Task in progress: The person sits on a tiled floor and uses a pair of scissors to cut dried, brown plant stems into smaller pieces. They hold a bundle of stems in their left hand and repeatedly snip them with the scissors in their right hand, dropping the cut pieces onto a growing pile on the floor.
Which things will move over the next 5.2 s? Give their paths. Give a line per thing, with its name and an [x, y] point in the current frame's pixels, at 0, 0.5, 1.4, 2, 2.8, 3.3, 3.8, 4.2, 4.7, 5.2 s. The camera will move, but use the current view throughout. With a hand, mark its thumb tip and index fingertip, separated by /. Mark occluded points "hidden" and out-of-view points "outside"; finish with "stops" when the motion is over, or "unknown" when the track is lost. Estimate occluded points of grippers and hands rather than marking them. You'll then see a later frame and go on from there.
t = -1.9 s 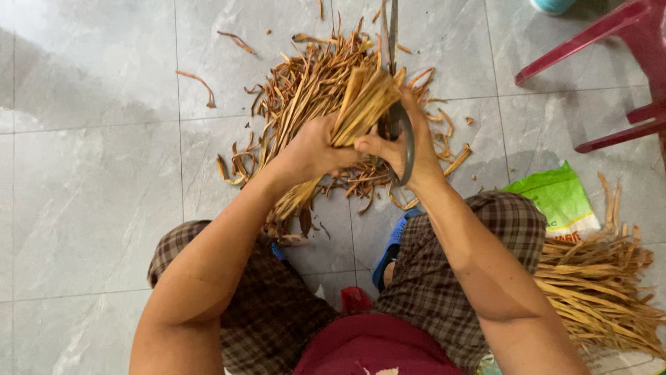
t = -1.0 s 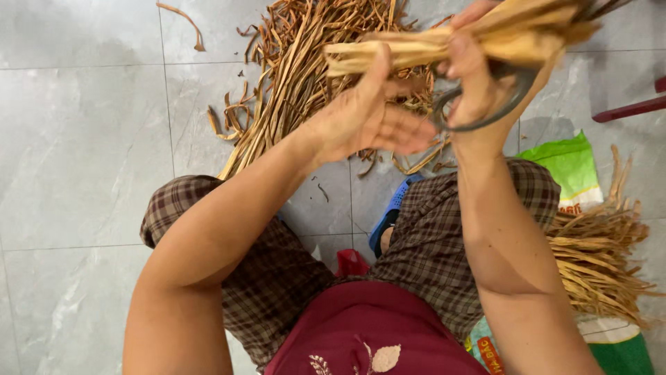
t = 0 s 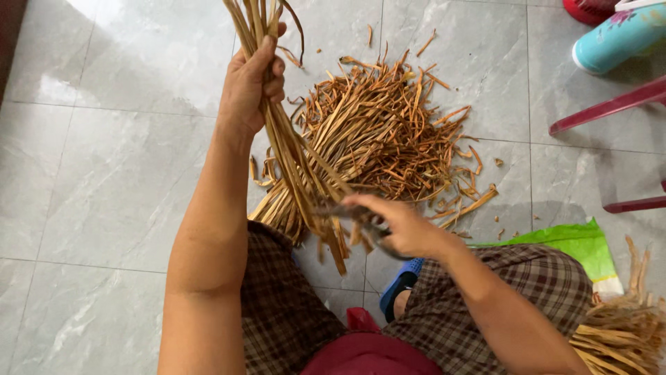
large metal scissors: [364, 221] [437, 154] [418, 145] [414, 146] [426, 148] [425, 146] [424, 146] [425, 148] [452, 141] [451, 136]
bundle of long dried stems: [276, 120] [298, 111] [337, 130] [340, 128] [349, 134] [352, 133] [348, 133] [343, 135] [342, 132] [338, 128]
left hand: [270, 38]/[283, 29] [323, 80]/[331, 82] [354, 103]/[351, 141] [358, 107]/[353, 143] [369, 131]/[359, 153] [362, 113]/[369, 145] [355, 109]/[365, 145] [356, 109]/[352, 150] [353, 108]/[351, 136] [368, 129]/[372, 131]
right hand: [362, 232]/[338, 202] [420, 181]/[435, 132] [407, 183]/[422, 132] [403, 180]/[418, 134] [409, 179]/[426, 134] [410, 178]/[425, 134] [410, 180]/[424, 136] [411, 182]/[426, 136] [435, 172]/[447, 127] [432, 169]/[443, 131]

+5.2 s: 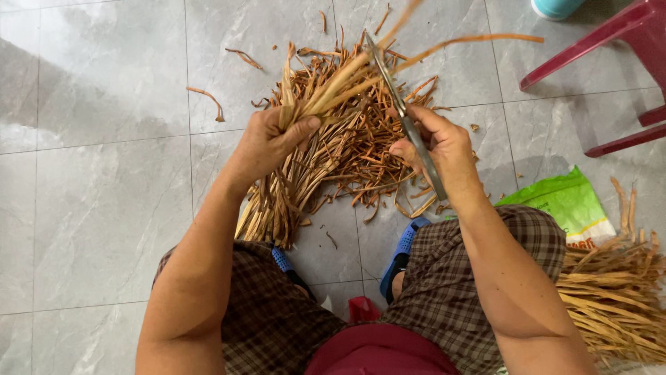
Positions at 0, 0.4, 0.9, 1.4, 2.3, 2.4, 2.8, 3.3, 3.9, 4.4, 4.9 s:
large metal scissors: [404, 115] [458, 96] [442, 99] [403, 119] [426, 104] [406, 113] [349, 144] [389, 120] [370, 133] [408, 103] [351, 150]
bundle of long dried stems: [288, 127] [258, 122] [267, 128] [248, 117] [243, 116] [238, 113] [244, 112] [249, 112] [244, 112] [250, 122] [242, 113]
left hand: [318, 122]/[325, 123] [275, 97]/[289, 106] [284, 110]/[290, 128] [255, 90]/[282, 92] [247, 88]/[277, 86] [239, 80]/[268, 75] [244, 79]/[278, 78] [250, 82]/[280, 80] [242, 81]/[275, 77] [254, 99]/[286, 100] [234, 90]/[271, 85]
right hand: [390, 151]/[395, 111] [443, 115]/[439, 83] [423, 120]/[422, 95] [406, 127]/[386, 120] [416, 106]/[401, 103] [398, 119]/[382, 120] [351, 156]/[336, 150] [365, 137]/[372, 111] [367, 140]/[354, 137] [400, 108]/[394, 95] [357, 151]/[337, 151]

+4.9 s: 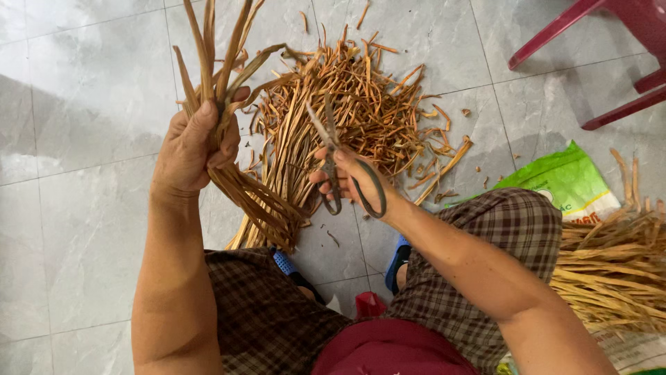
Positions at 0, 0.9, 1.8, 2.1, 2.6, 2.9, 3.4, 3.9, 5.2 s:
large metal scissors: [335, 151] [346, 129] [379, 97] [387, 99] [325, 130] [373, 104] [400, 85] [332, 125] [513, 271]
bundle of long dried stems: [216, 125] [217, 132] [211, 128] [211, 126] [294, 130] [346, 127] [312, 130] [300, 110] [557, 242]
left hand: [205, 103]/[244, 94] [206, 115]/[251, 111] [189, 108]/[232, 109] [191, 96]/[236, 95] [263, 71]/[300, 74] [320, 98]/[306, 55] [333, 119]/[336, 122] [315, 98]/[324, 105] [270, 90]/[281, 97]
right hand: [341, 151]/[322, 153] [346, 129]/[330, 139] [364, 107]/[362, 97] [371, 106]/[366, 100] [299, 173]/[310, 124] [334, 117]/[347, 82] [377, 79]/[384, 70] [314, 157]/[330, 113] [514, 248]/[515, 253]

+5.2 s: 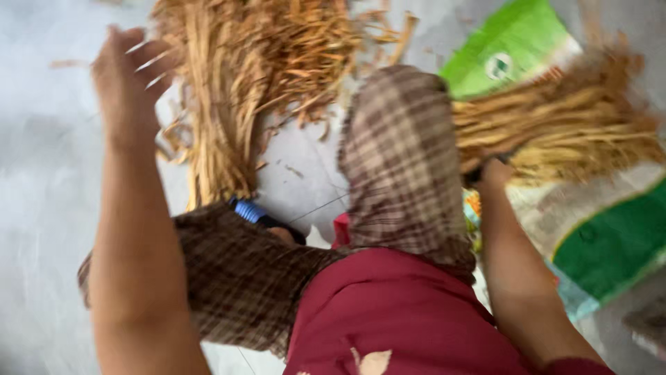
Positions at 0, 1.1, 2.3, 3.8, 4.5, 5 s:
large metal scissors: [487, 167] [511, 194] [597, 100] outside [123, 127] outside
thick bundle of dried stems: hidden [203, 119] [176, 120] [81, 69] [151, 130] outside
left hand: [110, 37]/[139, 41] [211, 136]/[192, 135] [168, 112]/[175, 112] outside [121, 19]/[157, 15] [153, 47]/[175, 68]
right hand: [485, 142]/[487, 147] [485, 173]/[490, 183] [581, 43]/[575, 50] [151, 18]/outside [163, 140]/[93, 104] outside

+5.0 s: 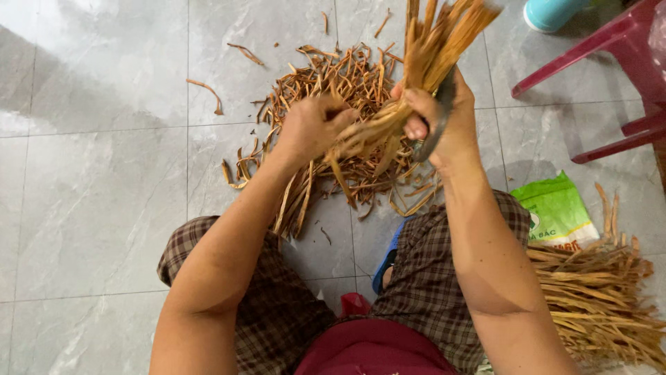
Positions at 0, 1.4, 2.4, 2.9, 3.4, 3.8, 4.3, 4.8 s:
large metal scissors: [445, 94] [423, 115] [433, 120] [423, 128] [402, 116] [485, 90] [441, 128] [422, 127]
thick bundle of dried stems: [411, 94] [390, 120] [402, 116] [392, 117] [356, 128] [329, 122] [333, 124] [328, 133]
left hand: [354, 109]/[347, 124] [325, 90]/[323, 36] [312, 85]/[322, 87] [361, 181]/[347, 166] [373, 153]/[376, 120] [347, 133]/[338, 89] [349, 141]/[344, 91] [344, 148]/[342, 98]
right hand: [409, 90]/[415, 70] [384, 117]/[383, 112] [401, 102]/[399, 100] [387, 122]/[384, 113] [374, 134]/[387, 93] [447, 112]/[472, 54] [411, 146]/[428, 90] [403, 157]/[412, 107]

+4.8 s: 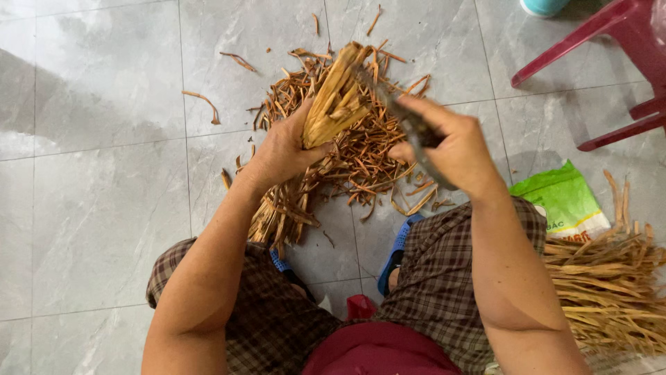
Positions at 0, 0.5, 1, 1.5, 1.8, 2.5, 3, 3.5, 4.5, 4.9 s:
large metal scissors: [408, 123] [440, 96] [437, 95] [373, 113] [398, 105] [430, 103] [410, 130] [401, 128] [412, 107] [430, 101]
thick bundle of dried stems: [314, 135] [302, 142] [307, 144] [327, 152] [322, 147] [313, 135] [307, 145] [308, 150] [314, 145] [324, 155]
left hand: [331, 149]/[325, 98] [314, 168]/[337, 122] [319, 175]/[344, 144] [344, 179]/[358, 167] [342, 166]/[360, 137] [327, 150]/[351, 136] [320, 157]/[310, 171] [321, 167]/[306, 181] [326, 156]/[340, 169] [340, 166]/[353, 163]
right hand: [391, 155]/[397, 102] [416, 131]/[423, 84] [399, 123]/[418, 74] [346, 151]/[368, 104] [366, 137]/[384, 96] [402, 121]/[412, 80] [394, 163]/[393, 104] [388, 165]/[389, 120] [372, 145]/[392, 102] [387, 127]/[407, 96]

